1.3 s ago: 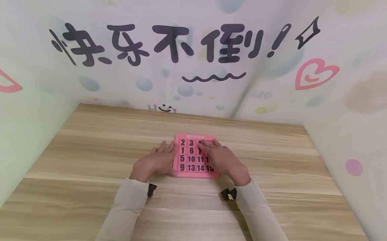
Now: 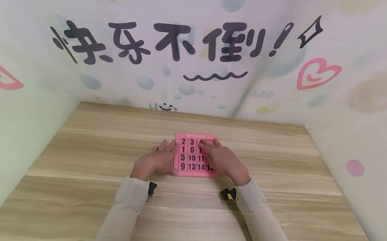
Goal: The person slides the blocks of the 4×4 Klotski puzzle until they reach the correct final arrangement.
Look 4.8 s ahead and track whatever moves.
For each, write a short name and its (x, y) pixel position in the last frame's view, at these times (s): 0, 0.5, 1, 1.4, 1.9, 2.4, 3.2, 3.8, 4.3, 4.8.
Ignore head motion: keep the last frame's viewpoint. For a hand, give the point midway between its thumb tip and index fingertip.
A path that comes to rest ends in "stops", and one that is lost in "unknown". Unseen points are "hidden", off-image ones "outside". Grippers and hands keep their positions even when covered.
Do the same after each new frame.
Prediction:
pink number 4 tile: (201, 143) (203, 143) (206, 142) stops
right hand: (201, 148) (203, 149) (206, 149) (207, 149) (208, 149) (201, 145) (190, 149) (191, 149) (192, 148) (195, 149)

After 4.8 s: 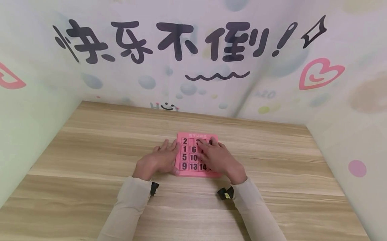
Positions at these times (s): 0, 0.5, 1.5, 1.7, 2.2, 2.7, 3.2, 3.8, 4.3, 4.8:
pink number 6 tile: (194, 149) (194, 149) (194, 149) (194, 149) (194, 149) (194, 146) (194, 143) stops

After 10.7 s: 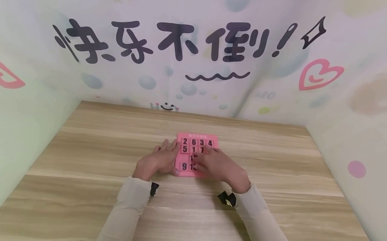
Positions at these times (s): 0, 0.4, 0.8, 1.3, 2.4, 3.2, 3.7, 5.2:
pink number 10 tile: (193, 158) (193, 158) (191, 158) (189, 158) (184, 158) stops
pink number 11 tile: hidden hidden hidden hidden (202, 158) (199, 158) (195, 158) (194, 158)
right hand: (193, 162) (194, 165) (191, 164) (190, 166) (197, 158) (201, 165) (196, 164) (195, 154)

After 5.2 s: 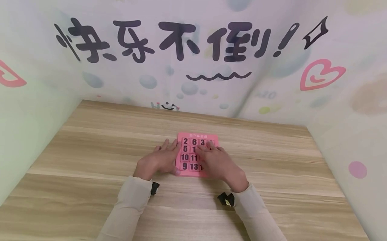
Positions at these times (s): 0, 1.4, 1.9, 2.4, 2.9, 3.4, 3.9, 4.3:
pink number 7 tile: (203, 151) (203, 158) (203, 158) (203, 158) (203, 158) stops
right hand: (196, 154) (201, 165) (204, 170) (205, 163) (203, 165) (201, 167) (201, 165) (201, 163)

